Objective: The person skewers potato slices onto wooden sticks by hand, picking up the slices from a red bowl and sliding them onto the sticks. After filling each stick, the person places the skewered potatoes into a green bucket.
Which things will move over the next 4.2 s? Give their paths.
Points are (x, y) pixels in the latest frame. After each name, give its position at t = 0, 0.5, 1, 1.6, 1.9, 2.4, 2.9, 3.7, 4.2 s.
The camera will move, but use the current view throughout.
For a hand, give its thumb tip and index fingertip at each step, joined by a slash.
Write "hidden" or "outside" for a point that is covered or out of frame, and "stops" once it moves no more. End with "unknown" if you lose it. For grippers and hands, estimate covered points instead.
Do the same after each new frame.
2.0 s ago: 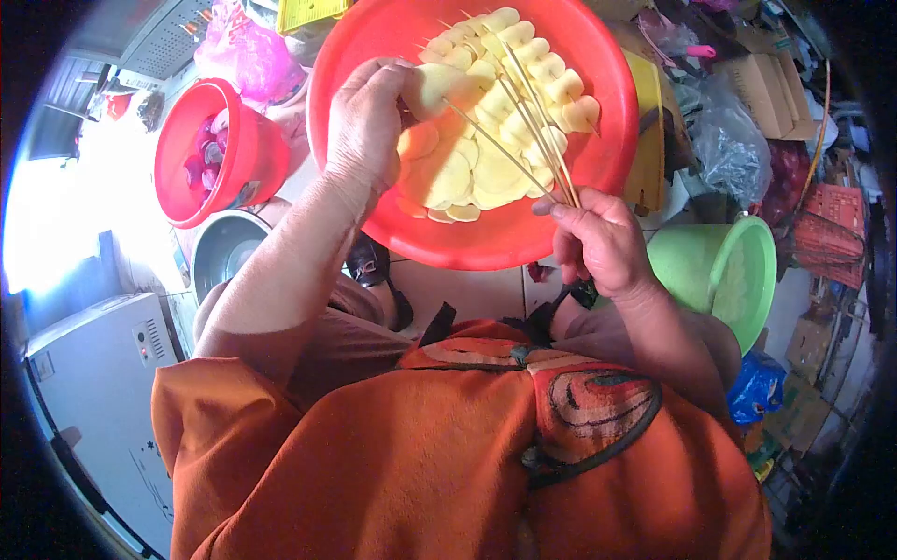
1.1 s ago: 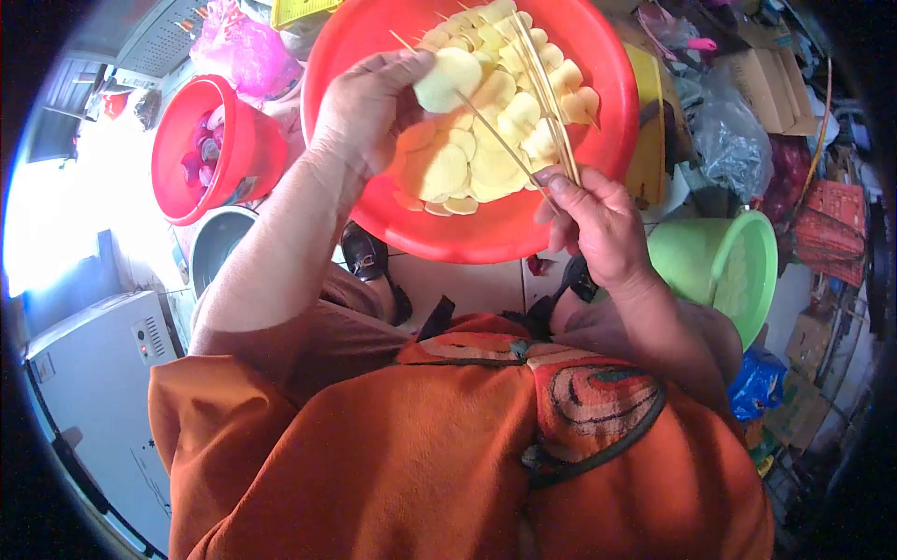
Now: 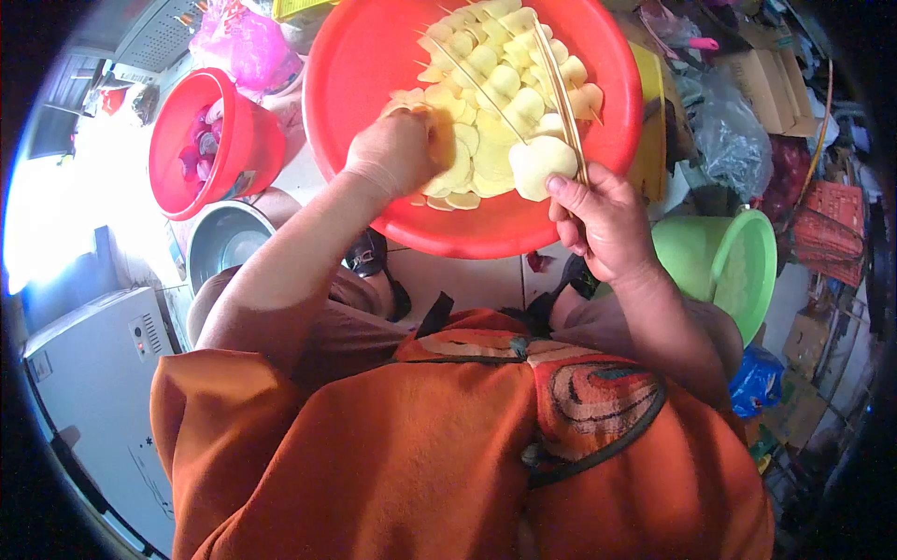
single wooden skewer: (495, 108) (478, 131) (475, 127) (473, 129) (483, 131) (480, 134) (488, 124) stops
potato slice: (542, 167) (535, 189) (539, 190) (538, 191) (542, 189) (539, 194) (542, 179) stops
potato slice: hidden (416, 76) (394, 69) (372, 52) (414, 67) (413, 69) (507, 141) stops
left hand: (439, 150)/(425, 137) (398, 71)/(401, 68) (384, 54)/(390, 50) (366, 34)/(372, 34) (398, 45)/(402, 44) (390, 47)/(403, 50) (471, 103)/(472, 113) (434, 159)/(426, 145) (419, 142)/(427, 130)
right hand: (556, 180)/(550, 179) (550, 198)/(541, 198) (556, 199)/(544, 199) (555, 201)/(542, 198) (555, 198)/(546, 196) (552, 202)/(543, 199) (555, 192)/(546, 190) unknown

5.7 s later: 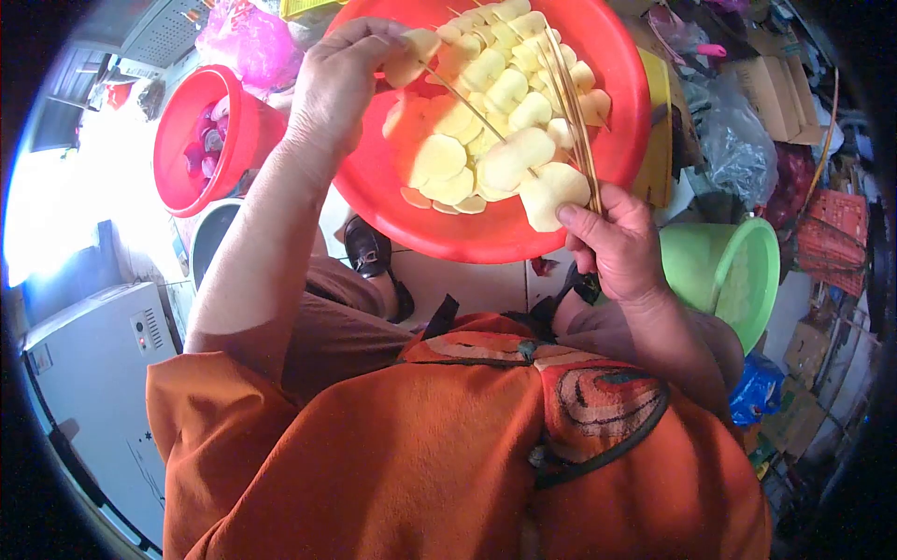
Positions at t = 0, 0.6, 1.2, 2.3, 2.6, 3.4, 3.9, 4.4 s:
bunch of wooden skewers: (575, 119) (564, 118) (581, 108) (562, 123) (561, 123) (557, 125) (553, 125) (583, 112)
single wooden skewer: (498, 134) (493, 136) (508, 118) (494, 141) (491, 140) (490, 146) (493, 143) (525, 121)
potato slice: (517, 157) (511, 159) (526, 141) (510, 161) (509, 161) (507, 165) (509, 162) (539, 140)
potato slice: (411, 56) (433, 77) (490, 101) (473, 124) (470, 123) (469, 129) (475, 123) (511, 104)
potato slice: hidden hidden hidden (421, 80) (394, 56) (414, 71) (450, 92) (490, 73)
left hand: (391, 37)/(403, 32) (421, 50)/(428, 60) (439, 78)/(440, 86) (414, 74)/(418, 75) (387, 47)/(392, 45) (402, 56)/(413, 57) (437, 75)/(447, 84) (426, 98)/(422, 101)
right hand: (569, 206)/(557, 198) (559, 213)/(548, 207) (571, 195)/(559, 195) (561, 209)/(553, 208) (560, 210)/(549, 207) (554, 213)/(546, 210) (550, 213)/(542, 208) (577, 193)/(565, 198)

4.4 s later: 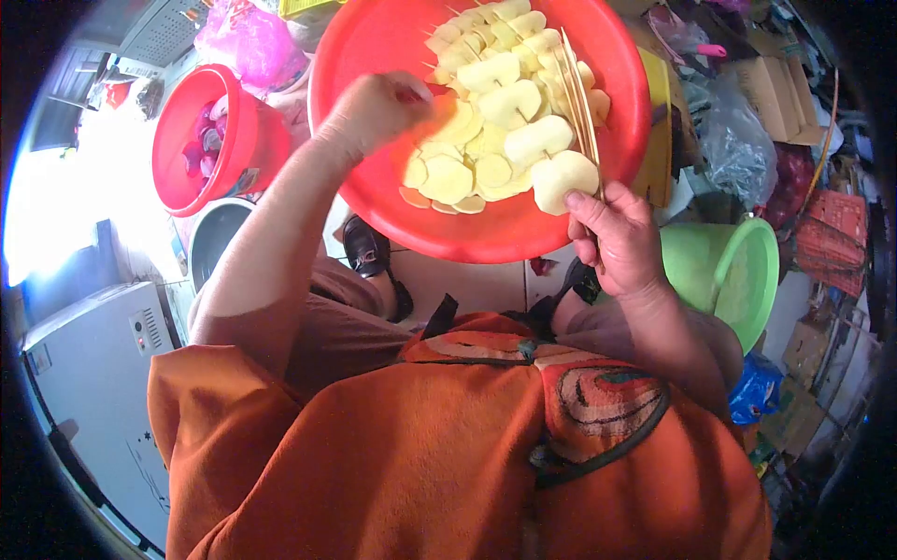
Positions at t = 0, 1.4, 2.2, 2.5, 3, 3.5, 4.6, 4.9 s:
bunch of wooden skewers: (583, 112) (554, 127) (549, 128) (545, 130) (550, 130) (561, 117) (545, 118) (544, 121)
single wooden skewer: (524, 120) (492, 144) (488, 147) (483, 155) (491, 149) (506, 126) (492, 129) (493, 132)
potato slice: (565, 182) (544, 203) (538, 205) (535, 212) (537, 211) (547, 193) (538, 197) (538, 198)
potato slice: (538, 140) (509, 165) (505, 166) (501, 175) (508, 172) (521, 149) (511, 157) (512, 159)
potato slice: (510, 104) (474, 127) (469, 129) (466, 138) (476, 134) (493, 111) (489, 127) (490, 129)
potato slice: (489, 73) (444, 96) (441, 98) (437, 104) (454, 103) (472, 76) (471, 93) (473, 95)
potato slice: hidden (402, 63) (419, 69) (414, 77) (445, 84) (461, 54) (451, 62) (451, 63)
left hand: (425, 98)/(421, 101) (390, 47)/(395, 44) (401, 47)/(415, 46) (402, 52)/(415, 57) (434, 64)/(446, 80) (474, 99)/(490, 95) (458, 86)/(464, 79) (462, 94)/(470, 82)
right hand: (576, 194)/(564, 198) (558, 215)/(546, 214) (550, 221)/(542, 215) (545, 234)/(539, 216) (545, 230)/(542, 222) (556, 210)/(549, 202) (549, 213)/(538, 205) (548, 213)/(537, 208)

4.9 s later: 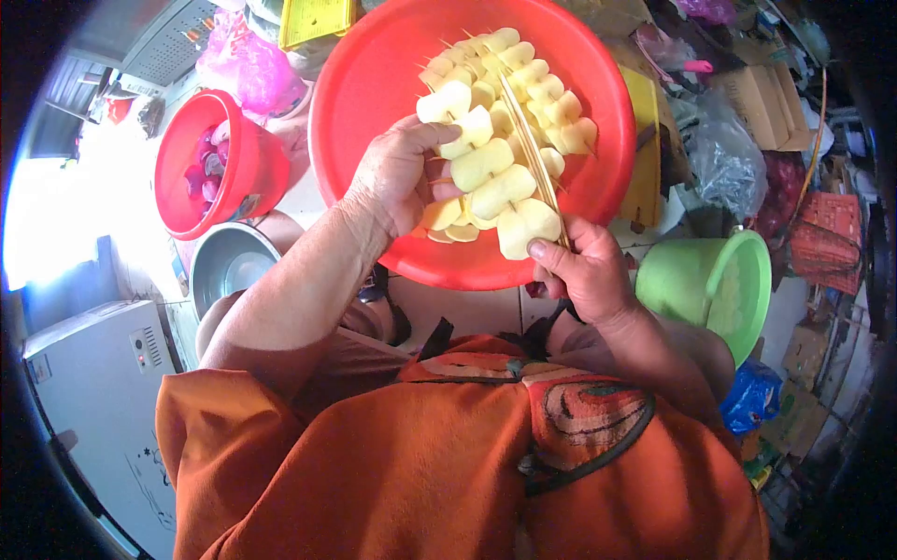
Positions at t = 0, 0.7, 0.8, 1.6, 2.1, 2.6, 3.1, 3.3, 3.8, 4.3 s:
bunch of wooden skewers: (533, 154) (534, 145) (543, 128) (544, 93) (525, 122) (534, 131) (524, 137) (522, 138) (533, 169) (529, 142)
single wooden skewer: (485, 167) (477, 161) (489, 142) (473, 114) stops
potato slice: (528, 228) (526, 216) (533, 196) (512, 151) stops
potato slice: (503, 192) (498, 182) (506, 160) (488, 127) stops
potato slice: (482, 164) (474, 157) (484, 138) (468, 109) stops
potato slice: (465, 132) (456, 129) (468, 110) (452, 91) stops
potato slice: (444, 102) (431, 102) (444, 86) (432, 71) stops
potato slice: hidden hidden hidden hidden hidden hidden hidden hidden (445, 127) (420, 104)
left hand: (455, 130)/(462, 118) (460, 121)/(457, 114) (452, 109)/(453, 106) (431, 123)/(429, 111) (440, 160)/(432, 141) (460, 188)/(450, 144) (445, 186)/(436, 173) (457, 193)/(459, 176) (438, 117)/(444, 108) (410, 90)/(416, 85)
right hand: (538, 242)/(528, 237) (537, 233)/(530, 228) (544, 210)/(538, 207) (568, 146)/(562, 143) (554, 194)/(541, 189) (562, 203)/(546, 199) (551, 207)/(536, 206) (549, 212)/(534, 210) (546, 221)/(531, 225) (547, 221)/(533, 216)

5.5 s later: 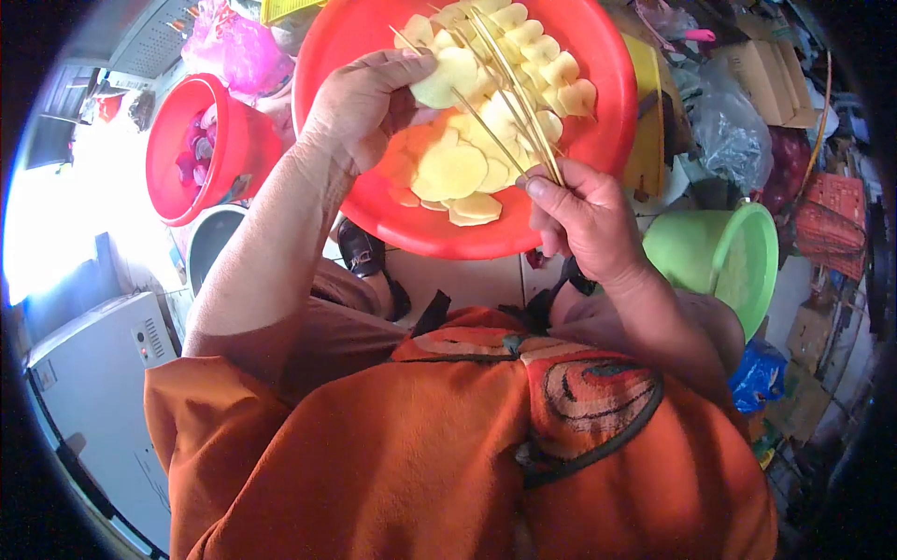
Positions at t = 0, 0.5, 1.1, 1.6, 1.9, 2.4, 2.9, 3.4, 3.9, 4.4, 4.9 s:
bunch of wooden skewers: (526, 101) (555, 81) (561, 88) (553, 89) (547, 96) (529, 101) (532, 102) (540, 99) (541, 102) (531, 103) (547, 100)
single wooden skewer: (476, 118) (501, 100) (503, 97) (496, 102) (490, 108) (462, 124) (467, 127) (466, 123) (475, 122) (470, 123) (483, 111)
potato slice: (446, 78) (546, 153) (547, 156) (540, 156) (537, 163) (525, 180) (529, 178) (533, 177) (532, 175) (527, 181) (534, 169)
potato slice: hidden hidden hidden hidden hidden (361, 51) (369, 45) (359, 45) (393, 54) (414, 71) (493, 130)
left hand: (420, 52)/(434, 57) (498, 166)/(495, 152) (453, 147)/(453, 150) (442, 149)/(427, 134) (429, 135)/(421, 127) (347, 38)/(357, 37) (351, 31)/(357, 28) (342, 32)/(352, 31) (367, 38)/(377, 35) (395, 46)/(406, 55) (466, 94)/(467, 103)
right hand: (537, 182)/(526, 185) (556, 169)/(546, 168) (561, 169)/(551, 169) (553, 168)/(544, 168) (550, 175)/(541, 171) (544, 192)/(532, 194) (547, 190)/(535, 188) (552, 190)/(539, 186) (548, 188)/(540, 188) (542, 194)/(533, 194) (549, 182)/(540, 185)

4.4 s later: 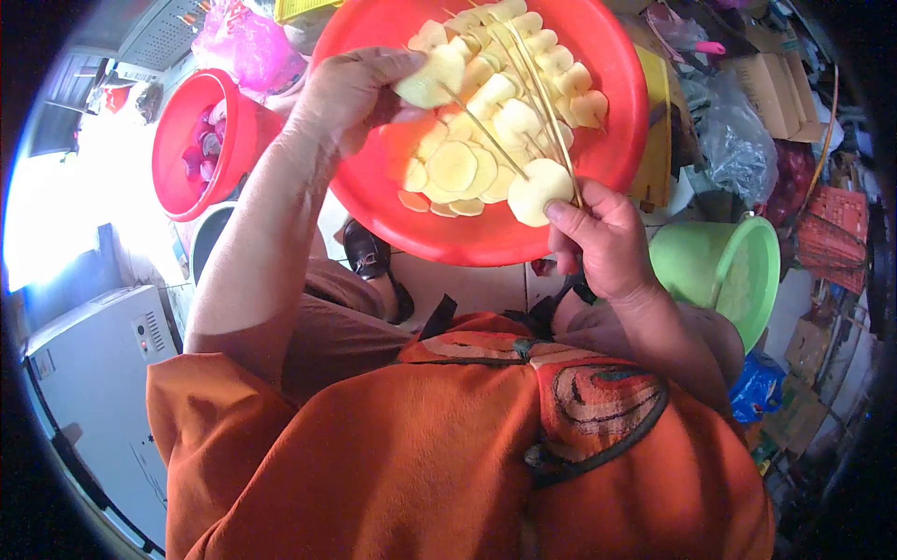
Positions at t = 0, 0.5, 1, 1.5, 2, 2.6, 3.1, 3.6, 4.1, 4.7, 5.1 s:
bunch of wooden skewers: (547, 115) (562, 112) (562, 111) (548, 121) (545, 117) (547, 117) (549, 119) (577, 108) stops
single wooden skewer: (485, 132) (499, 120) (501, 118) (482, 135) (476, 136) (482, 136) (490, 133) (511, 112) (506, 116) (510, 115) (514, 115)
potato slice: (540, 192) (547, 181) (547, 177) (539, 192) (536, 192) (539, 192) (538, 189) (559, 172) (554, 174) (557, 173) (562, 173)
potato slice: (430, 77) (508, 140) (509, 136) (497, 153) (490, 155) (496, 153) (500, 149) (523, 130) (516, 134) (520, 134) (525, 134)
potato slice: hidden hidden hidden (394, 53) (370, 52) (402, 62) (468, 109) (493, 93) (490, 98) (492, 97) (497, 98)
left hand: (413, 52)/(423, 61) (482, 103)/(482, 112) (455, 160)/(440, 149) (376, 41)/(388, 41) (359, 38)/(365, 37) (381, 43)/(397, 45) (460, 83)/(462, 95) (396, 101)/(393, 83) (451, 157)/(456, 149) (417, 128)/(412, 110) (410, 131)/(405, 111)
right hand: (554, 206)/(545, 205) (562, 194)/(552, 196) (562, 190)/(553, 190) (556, 206)/(547, 205) (553, 204)/(542, 204) (553, 204)/(544, 204) (551, 203)/(545, 205) (577, 184)/(566, 187) stops

